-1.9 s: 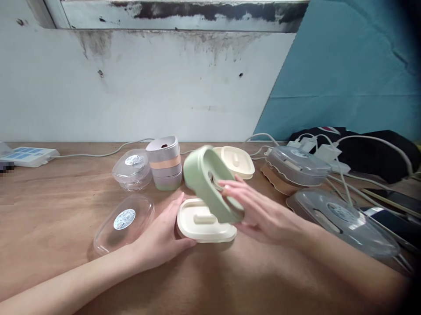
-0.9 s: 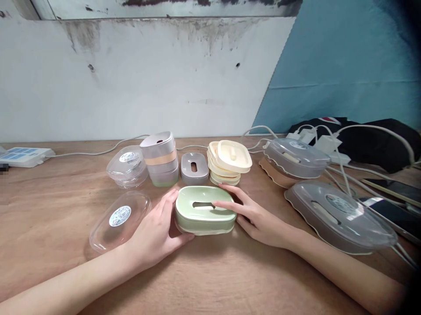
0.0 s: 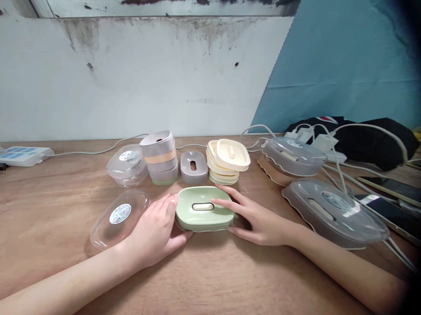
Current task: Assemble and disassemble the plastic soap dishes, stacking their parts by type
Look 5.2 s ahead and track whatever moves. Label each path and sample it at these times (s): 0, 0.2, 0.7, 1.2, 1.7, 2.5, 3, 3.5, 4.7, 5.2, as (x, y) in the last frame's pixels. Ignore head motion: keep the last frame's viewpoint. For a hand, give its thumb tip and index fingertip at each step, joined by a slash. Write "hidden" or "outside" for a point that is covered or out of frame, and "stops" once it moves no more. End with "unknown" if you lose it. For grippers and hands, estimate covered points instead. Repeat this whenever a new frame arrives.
green soap dish tray: (205, 209) (204, 209) (203, 209) (203, 210) (202, 211) (200, 219) (199, 220) (200, 220) (363, 203) (335, 199)
clear lid with sticker: (120, 219) (120, 219) (133, 213) (159, 198) (172, 185) (198, 209) (198, 211) (198, 211) (366, 184) (340, 182)
left hand: (188, 228)/(183, 200) (188, 229)/(184, 200) (135, 228)/(130, 203) (158, 218)/(157, 179) (178, 205)/(167, 177) (192, 241)/(197, 200) (193, 242)/(197, 200) (192, 242)/(196, 198) (182, 240)/(186, 200) (187, 240)/(194, 209)
right hand: (231, 227)/(211, 201) (232, 227)/(211, 201) (231, 227)/(211, 202) (228, 228)/(219, 183) (227, 229)/(221, 183) (223, 233)/(221, 182) (222, 236)/(217, 186) (222, 238)/(212, 196) (365, 238)/(365, 208) unknown

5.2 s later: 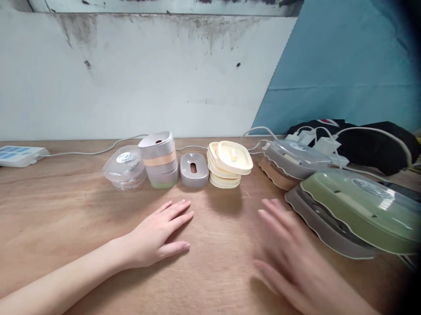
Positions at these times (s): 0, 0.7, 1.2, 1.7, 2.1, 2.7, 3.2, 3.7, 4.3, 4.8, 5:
cream soap dish base: (235, 156) (235, 156) (235, 156) (235, 156) (233, 156) (188, 247) (193, 230) (197, 213) (197, 213) (201, 218) (201, 219)
left hand: (187, 248)/(195, 214) (186, 242)/(194, 211) (186, 241)/(194, 211) (185, 241)/(194, 211) (185, 242)/(193, 213) (174, 215)/(173, 184) (184, 253)/(186, 197) (180, 233)/(183, 196) (181, 233)/(184, 195) (198, 200)/(199, 178) (209, 185)/(202, 174)

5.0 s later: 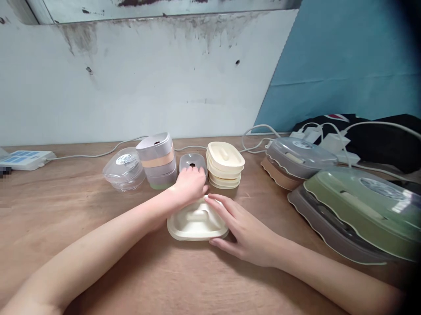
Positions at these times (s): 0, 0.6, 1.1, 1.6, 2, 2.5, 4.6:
cream soap dish base: (197, 220) (199, 222) (198, 217) (203, 231) (197, 235) (195, 212) (195, 212)
grey soap dish tray: (193, 164) (192, 172) (176, 177) (201, 202) (197, 212) stops
left hand: (207, 185)/(201, 174) (205, 191)/(200, 174) (174, 207)/(177, 188) (179, 229)/(198, 214) (179, 233)/(195, 222) (184, 243)/(195, 226) (136, 164)/(112, 153)
right hand: (212, 238)/(204, 200) (213, 239)/(205, 198) (214, 237)/(210, 191) (215, 236)/(211, 184) (216, 236)/(208, 192) (215, 234)/(207, 194) (217, 232)/(206, 198)

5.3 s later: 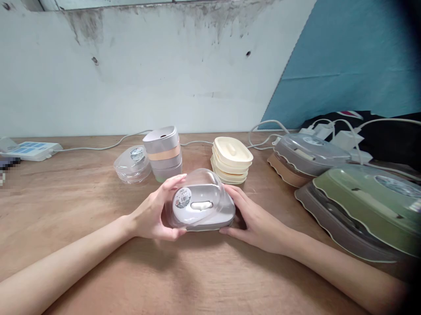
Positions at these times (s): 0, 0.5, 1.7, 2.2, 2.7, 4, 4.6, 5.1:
grey soap dish tray: (203, 210) (203, 209) (202, 218) (219, 232) (289, 233) (270, 172) stops
clear lid with sticker: (193, 199) (192, 194) (200, 207) (218, 221) (284, 216) (268, 162) stops
left hand: (184, 230)/(187, 177) (183, 225)/(186, 177) (186, 236)/(197, 197) (188, 242)/(200, 193) (186, 227)/(200, 196) (192, 233)/(201, 202) stops
right hand: (223, 227)/(217, 186) (224, 228)/(222, 180) (222, 237)/(211, 194) (236, 259)/(217, 222) (284, 242)/(290, 217) (208, 232)/(195, 202) stops

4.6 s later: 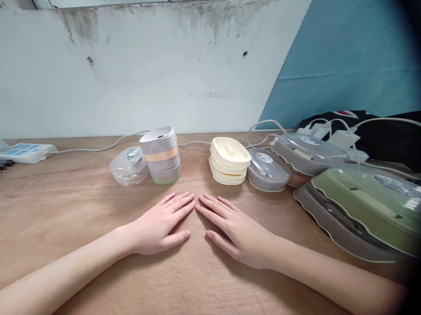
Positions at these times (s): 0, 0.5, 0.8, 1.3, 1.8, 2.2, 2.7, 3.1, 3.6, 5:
cream soap dish base: (231, 150) (231, 150) (231, 150) (231, 150) (230, 150) (238, 154) (193, 215) (200, 211) stops
grey soap dish tray: (158, 139) (158, 139) (158, 139) (158, 139) (158, 139) (158, 139) (158, 139) (158, 139) (158, 139) (187, 142)
right hand: (208, 232)/(194, 206) (208, 233)/(194, 206) (207, 233)/(193, 205) (208, 233)/(194, 207) (230, 183)/(233, 160) (241, 175)/(236, 167) (220, 220)/(205, 215) (215, 235)/(204, 191) (214, 232)/(202, 193) (217, 235)/(208, 185)

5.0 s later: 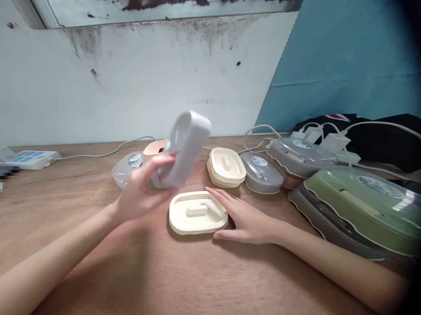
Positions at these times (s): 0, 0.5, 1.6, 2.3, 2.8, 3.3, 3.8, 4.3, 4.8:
grey soap dish tray: (184, 149) (187, 183) (200, 210) (200, 210) (200, 211) (200, 214) (198, 218) (197, 222) (197, 222)
clear lid with sticker: (128, 165) (128, 165) (128, 165) (128, 165) (132, 165) (187, 200) (190, 203) (197, 211) (197, 212)
left hand: (175, 188)/(177, 161) (173, 215)/(181, 194) (180, 230)/(192, 220) (141, 172)/(134, 148) (142, 169)/(122, 157) (175, 232)/(179, 186) (179, 235)/(183, 191) (181, 241)/(195, 206) (182, 246)/(195, 206)
right hand: (214, 236)/(205, 188) (214, 234)/(205, 188) (215, 234)/(212, 214) (217, 231)/(204, 199) (216, 230)/(204, 200) (215, 235)/(206, 188) (216, 238)/(210, 179) (218, 237)/(204, 195) (217, 239)/(205, 199)

